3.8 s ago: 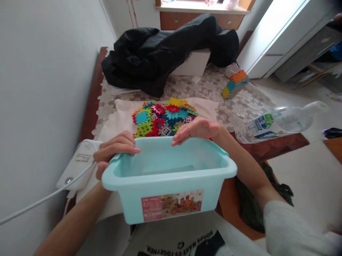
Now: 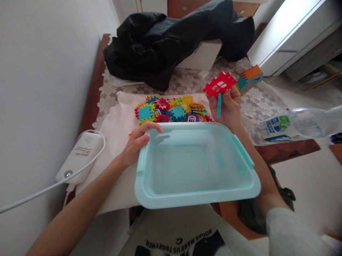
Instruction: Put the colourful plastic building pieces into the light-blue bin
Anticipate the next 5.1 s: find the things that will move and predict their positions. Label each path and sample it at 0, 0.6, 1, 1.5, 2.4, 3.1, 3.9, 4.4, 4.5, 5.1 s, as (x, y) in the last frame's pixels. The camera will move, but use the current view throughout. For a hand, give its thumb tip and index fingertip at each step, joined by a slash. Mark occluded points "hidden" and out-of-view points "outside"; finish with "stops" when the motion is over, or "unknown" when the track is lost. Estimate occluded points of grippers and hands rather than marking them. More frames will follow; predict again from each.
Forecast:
light-blue plastic bin: (194, 164) (194, 174) (194, 174) (194, 175) (194, 167) stops
red and teal building pieces: (220, 87) (175, 177) (175, 177) (176, 177) (178, 175) stops
yellow and orange building pieces: hidden hidden hidden hidden hidden hidden (193, 104) (196, 103) (196, 104) (199, 100)
teal square building piece: (178, 112) (178, 112) (178, 112) (183, 104) (186, 112) (202, 117) (184, 118) stops
left hand: (151, 136)/(160, 134) (151, 147)/(161, 143) (149, 146)/(163, 143) (149, 146)/(163, 142) (148, 138)/(161, 136) (147, 133)/(159, 133) stops
right hand: (224, 93)/(213, 91) (184, 116)/(182, 102) (182, 118)/(179, 109) (189, 106)/(186, 109) (186, 111)/(185, 107) (205, 104)/(201, 103) (190, 109)/(187, 107) (189, 109)/(189, 106) (189, 110)/(188, 105) (198, 97)/(196, 96)

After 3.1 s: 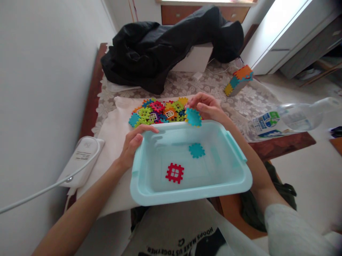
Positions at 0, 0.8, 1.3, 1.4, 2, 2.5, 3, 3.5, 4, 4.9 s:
yellow and orange building pieces: hidden (187, 105) (191, 104) (191, 105) (192, 101) (171, 135) (168, 154) stops
teal square building piece: (193, 117) (179, 119) (179, 119) (179, 119) (179, 119) (179, 119) (179, 119) (180, 116) (180, 115) (187, 108)
right hand: (196, 104)/(193, 104) (185, 110)/(182, 109) (184, 110)/(184, 107) (184, 111)/(183, 107) (191, 98)/(190, 97) (214, 127)/(203, 129) (177, 122)/(173, 109) (180, 117)/(176, 107) (182, 115)/(179, 108) (186, 105)/(187, 100)

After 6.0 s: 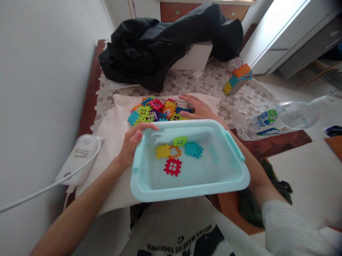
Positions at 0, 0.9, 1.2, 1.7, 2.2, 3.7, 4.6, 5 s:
green, yellow and blue building pieces: (186, 110) (192, 101) (203, 108) (193, 150) (193, 150) (189, 147) stops
yellow and blue building pieces: hidden hidden hidden (179, 111) (179, 111) (192, 152) (192, 149) (192, 149)
right hand: (178, 114)/(176, 101) (192, 99)/(197, 92) (206, 104)/(201, 94) (178, 115)/(179, 104) (181, 115)/(179, 114) (177, 118)/(175, 108) (183, 114)/(177, 111) (186, 109)/(181, 105)

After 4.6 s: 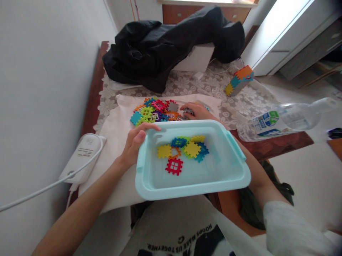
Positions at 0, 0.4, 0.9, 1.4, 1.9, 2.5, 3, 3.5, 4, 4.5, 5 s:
yellow and blue building pieces: (193, 149) (193, 149) (193, 150) (193, 150) (187, 150) (186, 150) (186, 150) (186, 150) (186, 150) (175, 152) (175, 151)
grey and green window pieces: (189, 112) (191, 107) (196, 105) (217, 108) (188, 164) (188, 164) (188, 164) (188, 165) (188, 165) (187, 163) (187, 163)
yellow and grey window pieces: hidden hidden hidden (193, 109) (193, 109) (189, 113) (189, 112) (187, 110) (200, 106) (185, 144) (184, 143)
right hand: (184, 114)/(178, 111) (187, 110)/(183, 106) (187, 105)/(186, 105) (227, 86)/(209, 92) (186, 103)/(180, 103) (180, 117)/(179, 115) (185, 114)/(184, 108) (186, 112)/(181, 108) (204, 98)/(202, 95) (179, 113)/(176, 103) (178, 124)/(173, 117)

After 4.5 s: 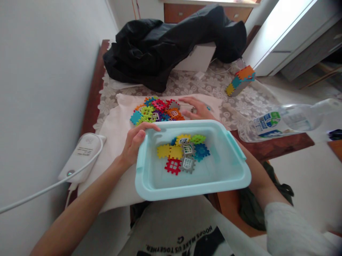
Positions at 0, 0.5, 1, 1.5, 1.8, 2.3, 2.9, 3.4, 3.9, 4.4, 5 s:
purple and orange window pieces: hidden hidden (174, 119) (174, 119) (176, 117) (182, 109) (182, 114) (192, 101) (200, 158) stops
right hand: (180, 113)/(176, 103) (178, 124)/(173, 117) (178, 122)/(177, 118) (177, 123)/(174, 118) (178, 121)/(172, 111) (182, 112)/(182, 113) (181, 113)/(177, 113) (192, 99)/(192, 92) (197, 96)/(188, 103) (178, 122)/(175, 117) (175, 128)/(176, 128)

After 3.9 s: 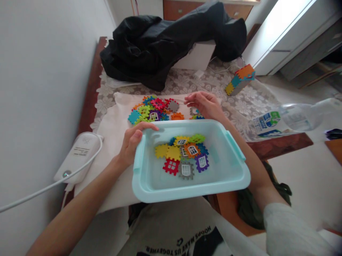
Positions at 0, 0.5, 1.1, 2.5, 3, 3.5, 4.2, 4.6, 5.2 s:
blue and orange building pieces: hidden hidden (181, 119) (181, 115) (184, 106) (194, 132) (164, 146) stops
orange square building piece: (177, 117) (177, 117) (177, 117) (177, 117) (177, 117) (177, 117) (177, 117) (181, 117) (186, 116)
right hand: (196, 95)/(187, 102) (178, 121)/(174, 116) (174, 127)/(175, 127) (178, 120)/(174, 115) (185, 108)/(181, 100) (201, 116)/(190, 116) (176, 119)/(173, 111) (178, 121)/(177, 117) (175, 116)/(182, 120)

